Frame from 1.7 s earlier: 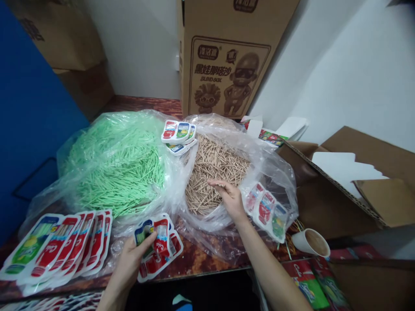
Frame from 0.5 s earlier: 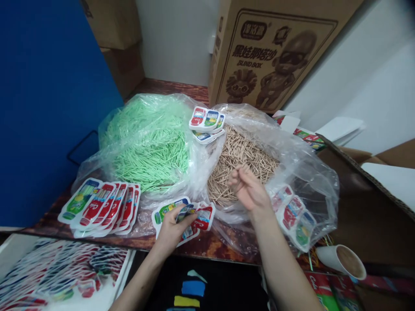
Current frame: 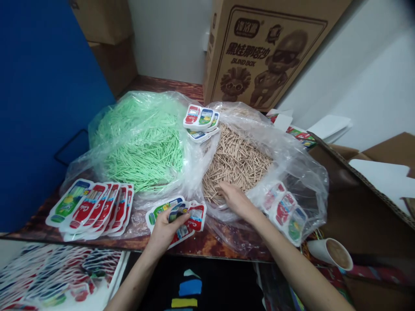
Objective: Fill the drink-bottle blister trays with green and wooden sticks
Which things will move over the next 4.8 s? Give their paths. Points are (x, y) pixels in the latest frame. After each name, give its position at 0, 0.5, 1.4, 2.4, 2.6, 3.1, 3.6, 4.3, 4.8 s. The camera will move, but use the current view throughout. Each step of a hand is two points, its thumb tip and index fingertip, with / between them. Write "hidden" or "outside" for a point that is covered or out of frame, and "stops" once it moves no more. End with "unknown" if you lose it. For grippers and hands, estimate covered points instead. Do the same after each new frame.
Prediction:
red and green drink-bottle pack: (188, 215) (189, 215) (190, 217) (189, 211) (186, 210) (110, 224) (80, 201) (75, 208) (75, 208)
red and green drink-bottle pack: (161, 215) (161, 215) (161, 215) (161, 215) (161, 215) (161, 215) (161, 215) (165, 225) (163, 217)
bunch of wooden sticks: (220, 189) (219, 192) (210, 192) (200, 204) hidden hidden hidden hidden hidden
left hand: (190, 215)/(188, 216) (190, 214)/(188, 217) (192, 217)/(189, 223) (188, 212)/(188, 214) (184, 210)/(184, 212) (106, 222)/(105, 219) (74, 193)/(69, 190) (165, 208)/(165, 210) (155, 207)/(163, 200)
right hand: (221, 191)/(219, 197) (222, 197)/(218, 199) (213, 180)/(210, 182) (205, 203)/(200, 190) (205, 205)/(197, 199) (202, 202)/(197, 200) (186, 214)/(184, 217) (190, 212)/(187, 215) (182, 187)/(177, 190)

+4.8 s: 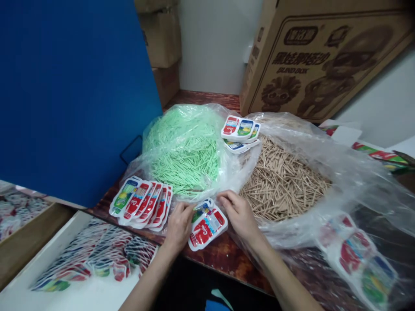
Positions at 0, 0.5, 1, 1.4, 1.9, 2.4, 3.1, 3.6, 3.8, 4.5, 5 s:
red and green drink-bottle pack: (206, 224) (203, 223) (203, 226) (201, 223) (175, 189) (184, 199) (196, 215) (212, 236) (213, 239) (204, 228) (208, 229)
bunch of green sticks: hidden hidden (186, 181) (200, 177) (202, 188) (216, 225) (237, 243) (246, 219) (241, 210) (211, 179) (207, 171)
left hand: (191, 211)/(197, 206) (187, 211)/(193, 211) (189, 212)/(195, 211) (186, 210)/(192, 209) (184, 189)/(186, 183) unknown
right hand: (220, 197)/(214, 199) (184, 173)/(186, 174) (184, 180)/(184, 180) (195, 170)/(195, 171) (198, 180)/(200, 183) (209, 226)/(211, 229) (231, 241)/(224, 242) (240, 218)/(230, 217) (234, 210)/(226, 210) (208, 182)/(204, 179) (202, 173)/(200, 174)

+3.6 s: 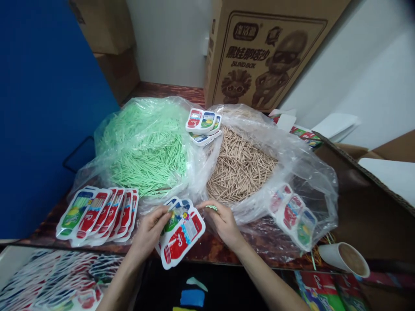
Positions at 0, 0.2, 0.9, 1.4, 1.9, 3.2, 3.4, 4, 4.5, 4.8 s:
red and green drink-bottle pack: (182, 232) (183, 234) (175, 226) (179, 226) (184, 221) (195, 222) (198, 217) (204, 218) (198, 228) (199, 227)
bunch of green sticks: (211, 207) (206, 201) (176, 175) (172, 168) (180, 179) (198, 185) (193, 194) hidden hidden hidden
left hand: (172, 215)/(174, 216) (174, 216)/(178, 218) (161, 213)/(166, 213) (164, 211)/(168, 216) (168, 208)/(172, 210) (183, 209)/(185, 213) (185, 206)/(188, 209) (197, 219)/(196, 215) (201, 224)/(196, 228) (203, 225)/(200, 226)
right hand: (206, 208)/(197, 209) (200, 202)/(193, 204) (173, 179)/(169, 177) (167, 171)/(165, 172) (175, 181)/(167, 182) (196, 179)/(196, 181) (196, 195)/(191, 184) (203, 205)/(196, 200) (202, 213)/(211, 224) (203, 212)/(211, 226)

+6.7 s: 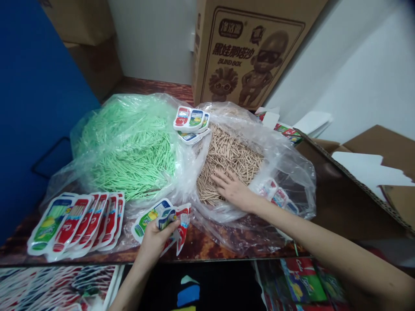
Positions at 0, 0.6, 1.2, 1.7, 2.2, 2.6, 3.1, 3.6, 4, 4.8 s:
red and green drink-bottle pack: (175, 224) (178, 225) (177, 224) (179, 224) (181, 223) (179, 223) (178, 225) (176, 222) (200, 226) (160, 220)
bunch of wooden sticks: hidden hidden (224, 178) (223, 184) (224, 190) (220, 200) (213, 211) (223, 198) (217, 242) (203, 225)
left hand: (179, 223)/(173, 229) (182, 224)/(176, 230) (182, 223)/(178, 226) (185, 222)/(180, 226) (187, 222)/(182, 224) (185, 224)/(181, 223) (185, 226)/(181, 223) (185, 220)/(184, 218) (205, 226)/(207, 217) (168, 215)/(167, 207)
right hand: (222, 194)/(217, 191) (219, 201)/(218, 193) (223, 187)/(219, 188) (219, 174)/(222, 177) (218, 185)/(218, 186) (221, 200)/(226, 206) (222, 210)/(219, 213) (219, 194)/(220, 197) (202, 240)/(203, 241) (198, 226)/(194, 228)

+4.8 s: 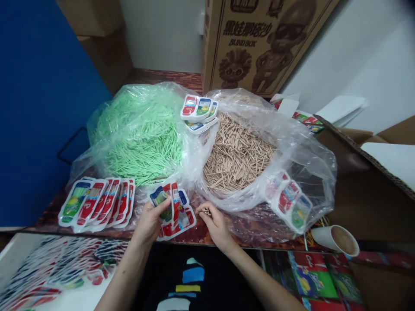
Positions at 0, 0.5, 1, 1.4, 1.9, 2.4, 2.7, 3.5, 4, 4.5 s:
red and green drink-bottle pack: (165, 203) (165, 204) (165, 204) (168, 205) (175, 207) (187, 211) (188, 211) (181, 211) (80, 213) (72, 203)
bunch of wooden sticks: (206, 212) (206, 213) (206, 212) (207, 207) (209, 206) (209, 180) (203, 185) hidden hidden hidden
left hand: (172, 199)/(172, 192) (173, 200)/(173, 195) (173, 201)/(173, 195) (175, 200)/(174, 198) (178, 205)/(175, 209) (190, 209)/(185, 215) (191, 210)/(186, 215) (183, 210)/(182, 206) (77, 205)/(74, 205) (110, 196)/(112, 196)
right hand: (202, 212)/(198, 213) (201, 211)/(196, 215) (200, 211)/(193, 213) (201, 207)/(194, 210) (202, 205)/(196, 207) (212, 173)/(211, 173) (202, 177)/(201, 178) (188, 203)/(182, 206) (180, 205)/(177, 207) (189, 200)/(187, 203)

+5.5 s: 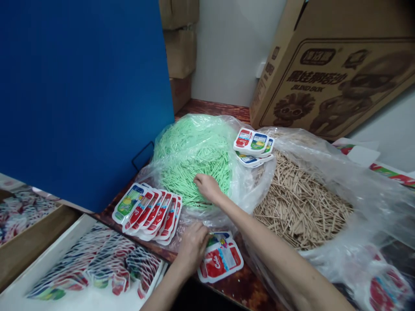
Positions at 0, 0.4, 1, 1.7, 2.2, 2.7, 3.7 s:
red and green drink-bottle pack: (220, 257) (222, 253) (222, 253) (199, 236) (204, 189) (197, 181) (195, 232)
left hand: (209, 233)/(209, 242) (210, 230)/(210, 239) (210, 230)/(210, 238) (201, 220)/(198, 231) (196, 180)/(196, 181) (199, 181)/(198, 175) (194, 230)/(192, 238)
right hand: (197, 181)/(193, 185) (184, 170)/(185, 168) (187, 173)/(187, 175) (215, 179)/(215, 181) (207, 195)/(206, 199) (213, 185)/(214, 189) (207, 183)/(208, 188)

